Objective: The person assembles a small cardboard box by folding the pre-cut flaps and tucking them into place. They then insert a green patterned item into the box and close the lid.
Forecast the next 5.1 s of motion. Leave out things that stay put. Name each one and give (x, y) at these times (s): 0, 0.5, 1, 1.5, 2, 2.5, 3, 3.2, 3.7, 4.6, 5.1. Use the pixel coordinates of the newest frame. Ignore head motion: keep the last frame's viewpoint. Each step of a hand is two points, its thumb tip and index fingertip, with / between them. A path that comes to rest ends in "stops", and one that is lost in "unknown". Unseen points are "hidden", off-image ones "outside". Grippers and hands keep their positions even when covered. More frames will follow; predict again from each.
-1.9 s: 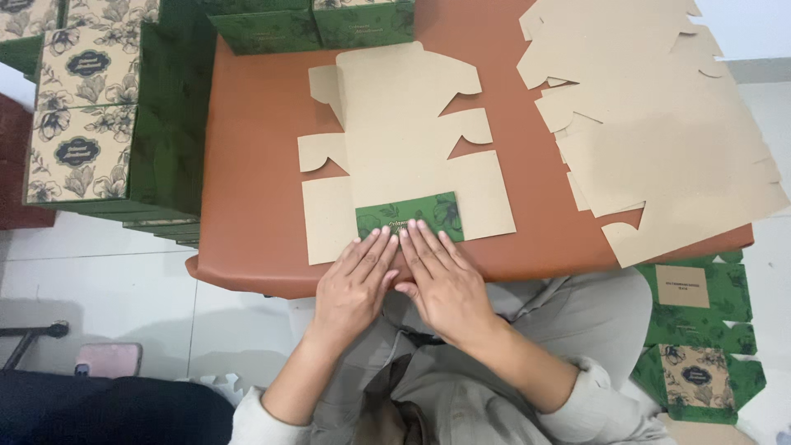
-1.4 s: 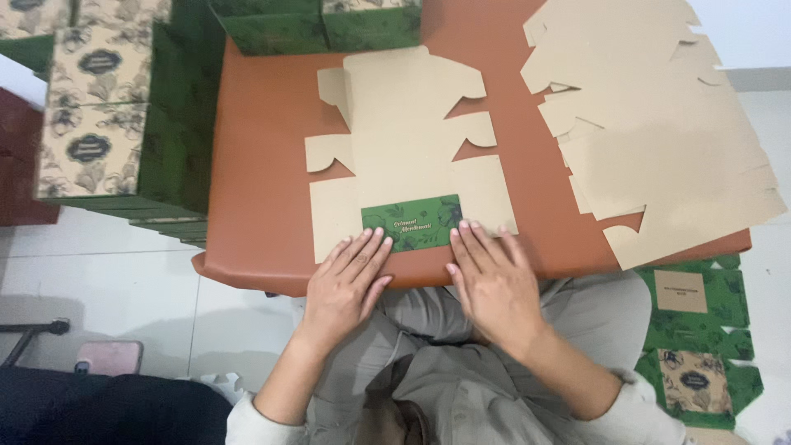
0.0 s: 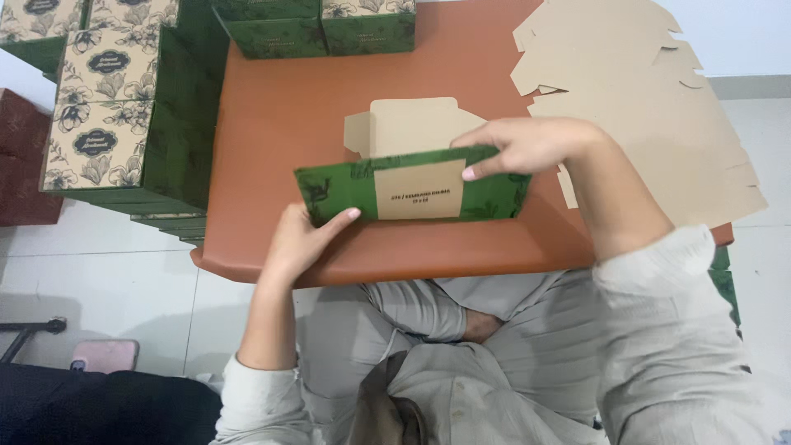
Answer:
green and kraft cardboard box blank: (415, 183) (414, 174) (417, 172) (416, 170) (416, 165) (416, 170) (420, 176) (388, 168) (382, 163) (382, 201) (389, 180)
left hand: (357, 218)/(350, 209) (360, 199)/(297, 173) (380, 170)/(358, 137) (404, 218)/(423, 186) (393, 214)/(400, 176) (378, 214)/(385, 177) (371, 215)/(386, 177) (351, 206)/(347, 162) (433, 247)/(390, 189) (320, 187)/(307, 152) (398, 285)/(395, 280)
right hand: (475, 163)/(445, 157) (454, 168)/(438, 146) (456, 162)/(443, 148) (446, 160)/(450, 140) (403, 213)/(413, 174) (440, 213)/(428, 180) (490, 181)/(498, 135) (472, 212)/(474, 189) (453, 231)/(430, 204) (454, 292)/(454, 267) (447, 273)/(444, 266)

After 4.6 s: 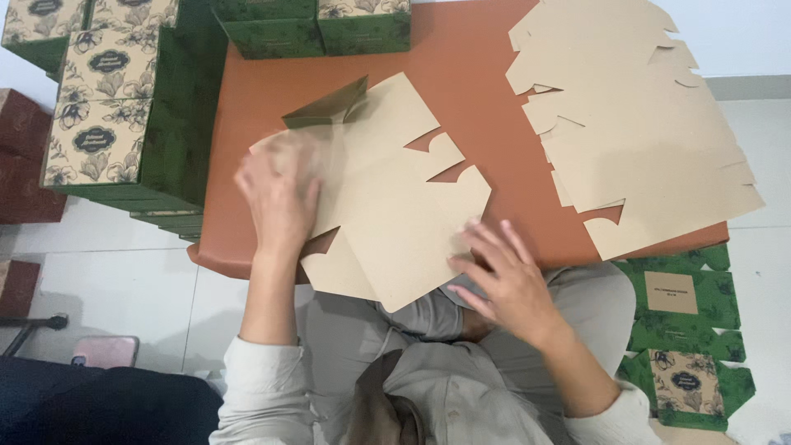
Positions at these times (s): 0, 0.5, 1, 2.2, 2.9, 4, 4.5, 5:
green and kraft cardboard box blank: (377, 198) (384, 176) (383, 172) (389, 172) (391, 175) (400, 185) stops
left hand: (317, 184)/(304, 149) (393, 280)/(389, 276) (383, 263)/(362, 260) (368, 272)/(379, 266) (388, 282)/(391, 270) (344, 229)/(326, 210) (363, 237)/(366, 212) (400, 261)/(398, 221)
right hand: (449, 289)/(449, 264) (441, 269)/(439, 262) (432, 246)/(432, 220) (416, 276)/(408, 251) (429, 266)/(422, 257) (419, 153)/(415, 162) (436, 171)/(425, 158) (402, 232)/(401, 191)

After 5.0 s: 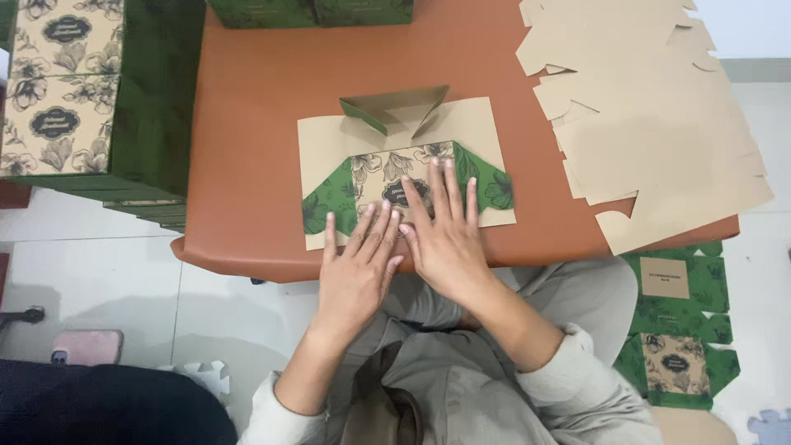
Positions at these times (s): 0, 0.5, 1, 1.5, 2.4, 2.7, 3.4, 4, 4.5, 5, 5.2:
green and kraft cardboard box blank: (404, 173) (402, 176) (403, 178) (415, 207) (417, 169) (430, 164) (404, 139) (410, 154) (409, 154) (403, 161) (402, 143)
left hand: (403, 256)/(400, 214) (366, 242)/(369, 213) (348, 256)/(353, 242) (380, 298)/(350, 249) (412, 258)/(402, 211) (359, 225)/(355, 209) (308, 242)/(298, 249) (345, 251)/(332, 210) (329, 168)/(319, 152) (393, 77)/(355, 34) (380, 50)/(365, 58)
right hand: (405, 225)/(404, 181) (458, 220)/(474, 155) (488, 237)/(480, 230) (493, 300)/(477, 308) (464, 290)/(455, 270) (548, 185)/(517, 185) (509, 137)/(518, 87) (383, 303)/(367, 275) (473, 174)/(481, 141) (513, 102)/(520, 83) (521, 90)/(535, 66)

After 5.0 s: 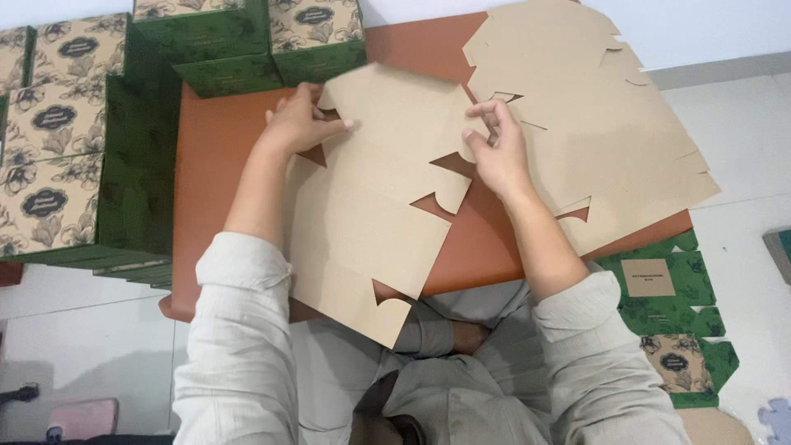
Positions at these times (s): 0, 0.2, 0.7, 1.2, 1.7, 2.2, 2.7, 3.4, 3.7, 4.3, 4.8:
green and kraft cardboard box blank: (377, 198) (373, 182) (369, 176) (362, 183) (356, 210) (363, 155) (357, 181) (355, 168) (353, 171) (356, 176) (356, 193)
left hand: (357, 125)/(321, 91) (342, 104)/(330, 111) (338, 115)/(333, 123) (320, 107)/(322, 117) (334, 141)/(327, 148) (303, 114)/(306, 108) (347, 318)/(342, 238) (327, 252)/(325, 248) (332, 257)/(325, 244) (416, 247)/(419, 244) (401, 294)/(400, 290)
right hand: (469, 134)/(472, 118) (472, 123)/(481, 102) (437, 153)/(466, 125) (410, 175)/(423, 138) (405, 185)/(407, 178) (413, 117)/(408, 98) (419, 309)/(403, 247) (415, 241)/(417, 229) (453, 224)/(442, 211) (458, 267)/(453, 198) (419, 229)/(419, 230)

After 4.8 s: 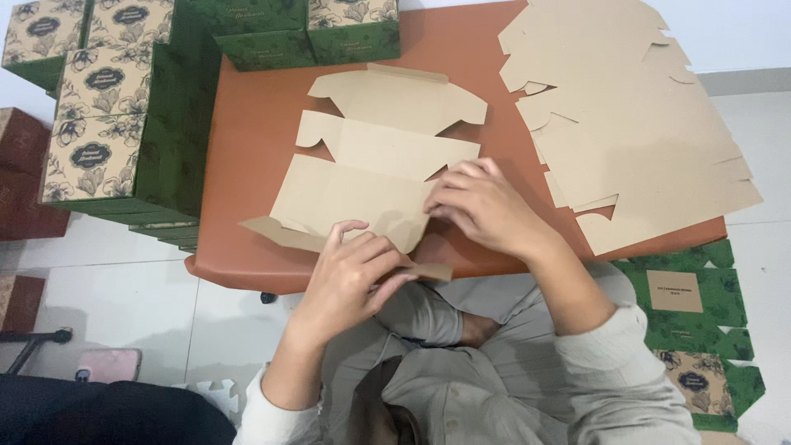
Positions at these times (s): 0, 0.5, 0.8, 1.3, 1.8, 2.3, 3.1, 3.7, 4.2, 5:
green and kraft cardboard box blank: (374, 171) (378, 155) (391, 152) (394, 148) (394, 147) (401, 149) (399, 147) (400, 149) (399, 149) (401, 156)
left hand: (409, 273)/(408, 269) (365, 232)/(352, 239) (370, 232)/(361, 215) (368, 220)/(364, 225) (366, 225)/(368, 225) (363, 221)/(361, 220) (373, 223)/(373, 221) (359, 219)/(359, 217) (358, 221)/(348, 225) (356, 222)/(344, 219)
right hand: (434, 212)/(434, 214) (402, 213)/(401, 212) (393, 214)/(390, 212) (389, 217)/(380, 212) (395, 214)/(383, 215) (396, 211)/(376, 213) (389, 214)/(387, 214) (401, 215)/(384, 196) (417, 211)/(382, 204) (410, 217)/(388, 211)

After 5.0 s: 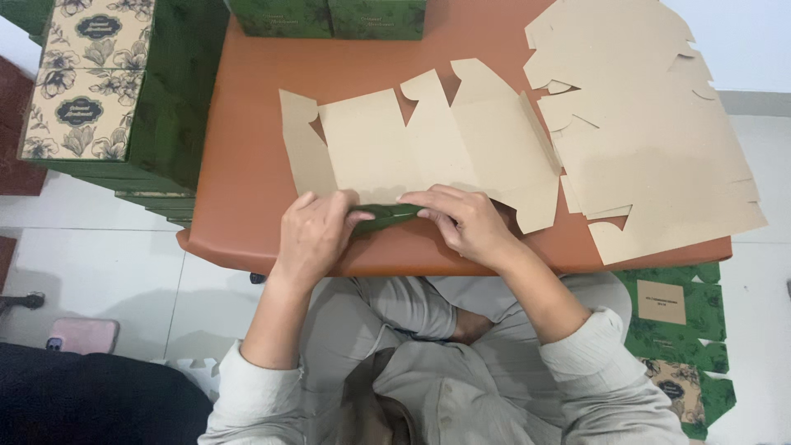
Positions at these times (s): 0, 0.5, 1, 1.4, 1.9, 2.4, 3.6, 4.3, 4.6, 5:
green and kraft cardboard box blank: (420, 146) (418, 147) (421, 146) (422, 145) (420, 148) (420, 150) (406, 172) (373, 160) (375, 159) (374, 152)
left hand: (366, 212)/(353, 207) (373, 213)/(363, 202) (382, 212)/(369, 218) (380, 213)/(369, 217) (355, 217)/(353, 213) (355, 218)/(351, 218) (332, 265)/(334, 257) (429, 282)/(436, 209) (426, 277)/(430, 202) (413, 191)/(411, 193)
right hand: (423, 210)/(401, 203) (419, 212)/(395, 198) (410, 210)/(402, 213) (410, 212)/(405, 215) (410, 211)/(403, 213) (412, 212)/(405, 214) (467, 212)/(463, 220) (484, 226)/(465, 219) (507, 220)/(488, 226) (471, 213)/(466, 214)

